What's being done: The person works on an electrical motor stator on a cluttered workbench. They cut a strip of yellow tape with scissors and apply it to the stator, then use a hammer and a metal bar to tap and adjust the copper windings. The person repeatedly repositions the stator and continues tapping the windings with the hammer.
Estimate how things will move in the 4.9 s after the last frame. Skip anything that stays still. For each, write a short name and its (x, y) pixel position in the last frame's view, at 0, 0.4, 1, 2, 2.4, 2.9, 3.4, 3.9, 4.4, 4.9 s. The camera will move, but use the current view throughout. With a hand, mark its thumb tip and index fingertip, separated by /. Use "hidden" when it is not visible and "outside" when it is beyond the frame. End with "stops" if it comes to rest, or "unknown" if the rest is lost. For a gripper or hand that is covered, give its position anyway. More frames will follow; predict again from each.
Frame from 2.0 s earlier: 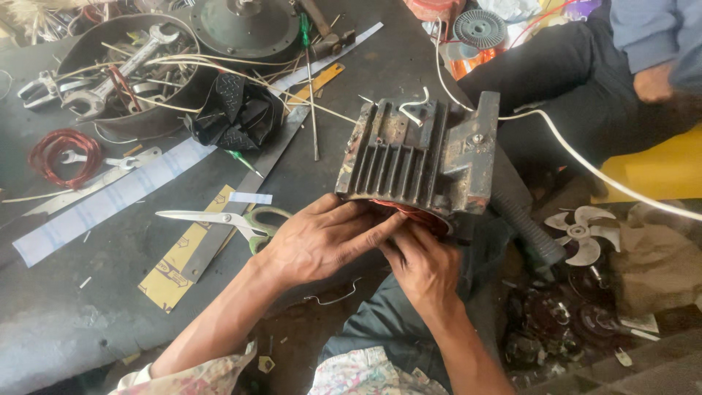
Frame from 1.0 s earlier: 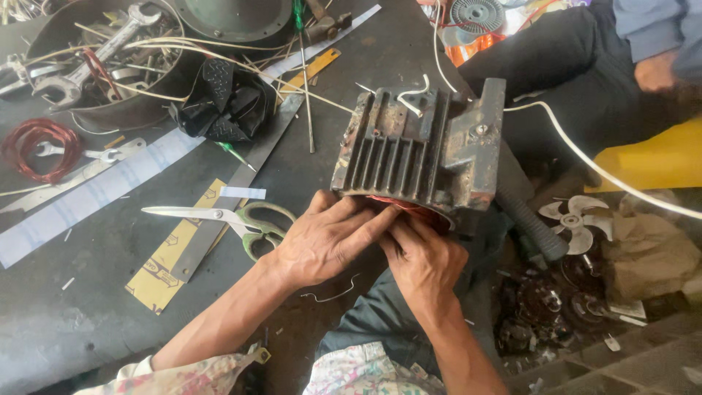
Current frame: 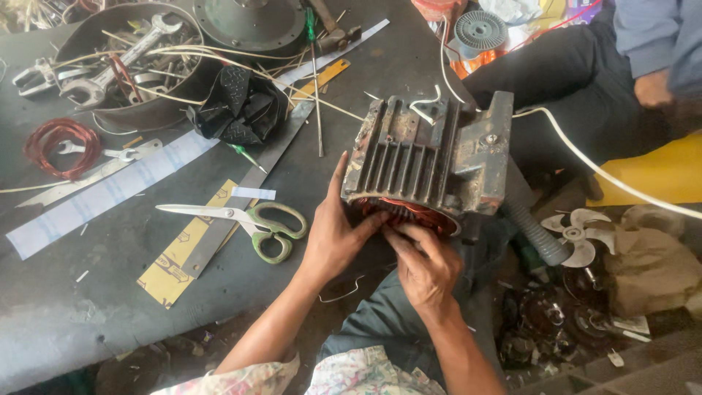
red-tipped mallet: hidden hidden hidden (487, 303) (425, 272) (435, 268) (418, 265) (405, 261) (420, 282) (418, 275)
left hand: (385, 218)/(339, 149) (379, 217)/(342, 152) (382, 231)/(344, 153) (378, 226)/(342, 149) (379, 230)/(341, 157) (378, 231)/(341, 160) stops
right hand: (400, 238)/(388, 228) (400, 238)/(389, 229) (447, 246)/(447, 241) (475, 354)/(490, 331) (442, 331)/(447, 297) (435, 328)/(448, 296) (411, 313)/(424, 288) (409, 314)/(418, 284) (427, 331)/(434, 300) (435, 333)/(439, 302)

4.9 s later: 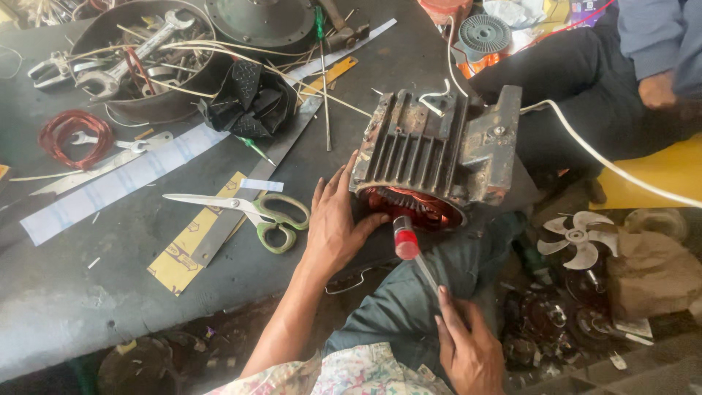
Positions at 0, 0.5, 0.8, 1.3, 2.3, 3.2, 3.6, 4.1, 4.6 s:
finned motor stator with copper windings: (433, 157) (434, 154) (434, 156) (434, 156) (450, 156) (457, 160) (457, 160) (452, 161) (452, 158)
red-tipped mallet: (423, 269) (428, 265) (430, 262) (412, 257) (232, 172) stops
left hand: (386, 219)/(351, 153) (387, 216)/(351, 151) (386, 216)/(352, 150) (384, 217)/(352, 150) (393, 215)/(373, 163) (396, 220)/(378, 170) (396, 220)/(378, 172) (424, 239)/(339, 155) (428, 235)/(333, 156)
right hand: (441, 324)/(445, 294) (439, 321)/(444, 291) (437, 319)/(445, 288) (421, 305)/(427, 274) (276, 230)/(267, 200) (448, 272)/(430, 237) (441, 250)/(441, 234) (444, 236)/(440, 231) (449, 238)/(444, 229)

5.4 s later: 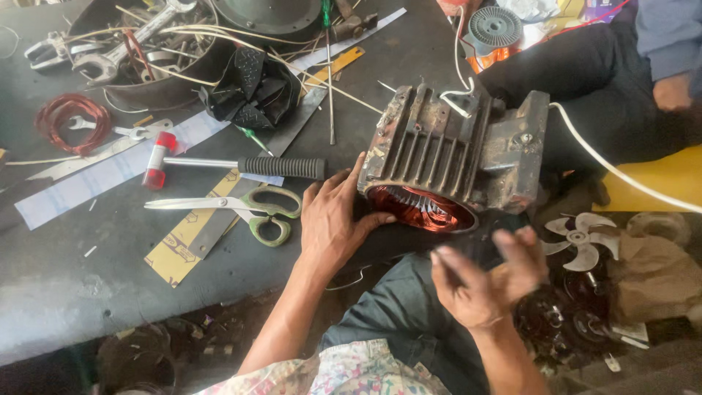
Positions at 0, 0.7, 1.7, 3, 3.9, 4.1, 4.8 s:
finned motor stator with copper windings: (450, 157) (452, 154) (413, 163) (368, 171) stops
left hand: (394, 222)/(356, 152) (421, 174)/(352, 112) (347, 79)/(356, 57) (380, 73)/(409, 69) (380, 76)/(411, 71) stops
right hand: (432, 252)/(449, 246) (478, 228)/(490, 188) (454, 223)/(473, 171) (431, 189)/(425, 161) (439, 207)/(446, 192) (426, 221)/(433, 208) (428, 214)/(430, 203)

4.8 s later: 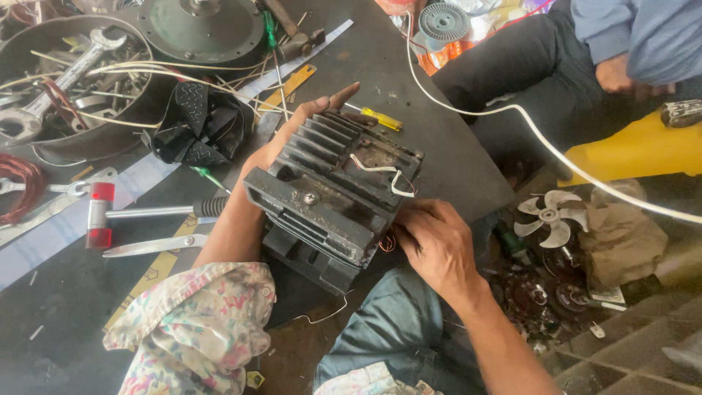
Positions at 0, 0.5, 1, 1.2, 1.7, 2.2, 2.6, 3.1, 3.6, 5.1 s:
finned motor stator with copper windings: (332, 200) (333, 199) (331, 198) (338, 199) (340, 204) (338, 201) (333, 203) (332, 198) (321, 203) (371, 133)
left hand: (326, 99)/(360, 89) (322, 102)/(356, 92) (324, 99)/(358, 91) (326, 96)/(358, 88) (326, 102)/(361, 90) (325, 99)/(358, 89) (324, 101)/(361, 93) (323, 99)/(360, 96) (261, 236)/(205, 167) (399, 84)/outside
right hand: (400, 229)/(400, 219) (401, 216)/(401, 206) (407, 217)/(397, 207) (409, 210)/(400, 204) (410, 201)/(419, 146) (403, 193)/(402, 148) (430, 221)/(435, 198) (493, 240)/(495, 226) (481, 285)/(485, 271) (461, 283)/(460, 278)

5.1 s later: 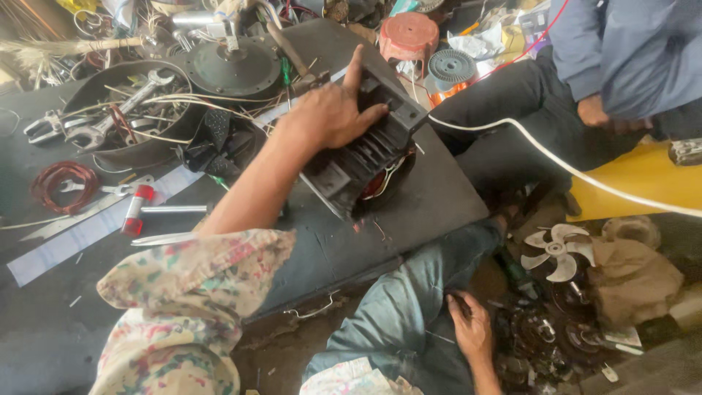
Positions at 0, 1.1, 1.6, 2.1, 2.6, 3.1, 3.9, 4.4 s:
finned motor stator with copper windings: (362, 148) (318, 164) (328, 173) (335, 161) (313, 162) (294, 165) stops
left hand: (381, 106)/(344, 42) (350, 119)/(352, 58) (342, 118)/(309, 61) (362, 115)/(348, 68) (299, 144)/(281, 82) (190, 237)/(142, 203) (230, 271)/(169, 237) (181, 276)/(135, 222)
right hand: (450, 299)/(451, 295) (356, 239)/(385, 192) (363, 215)/(391, 170) (371, 214)/(380, 184) (365, 215)/(380, 176) (372, 215)/(380, 181) (374, 220)/(374, 190) (375, 223)/(373, 195)

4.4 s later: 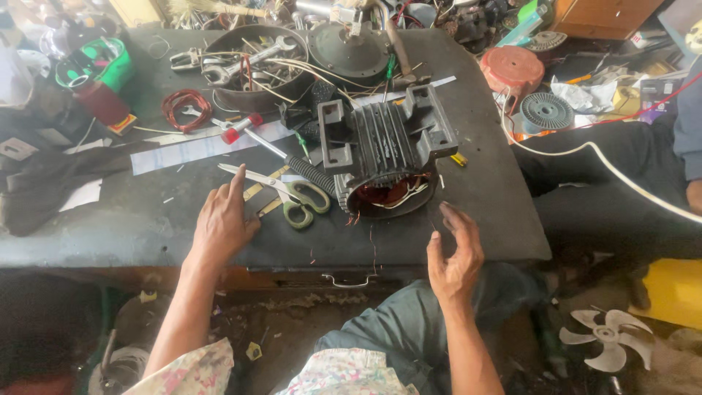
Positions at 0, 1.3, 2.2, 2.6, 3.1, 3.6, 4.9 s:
green-handled scissors: (280, 187) (280, 187) (244, 227) (277, 236) (255, 160) (288, 176) (288, 176)
flat metal bar: (269, 192) (259, 196) (262, 221) (301, 256) (233, 186) (219, 243) (350, 320)
left hand: (254, 220)/(239, 163) (226, 211)/(239, 178) (239, 274)/(254, 277) (297, 304)/(319, 311) (203, 174)/(252, 193) (160, 249)/(204, 266) outside
right hand: (437, 231)/(445, 204) (417, 195)/(436, 173) (422, 194)/(439, 174) (422, 195)/(437, 174) (423, 194)/(435, 173) (427, 193)/(440, 177) (434, 280)/(432, 250)

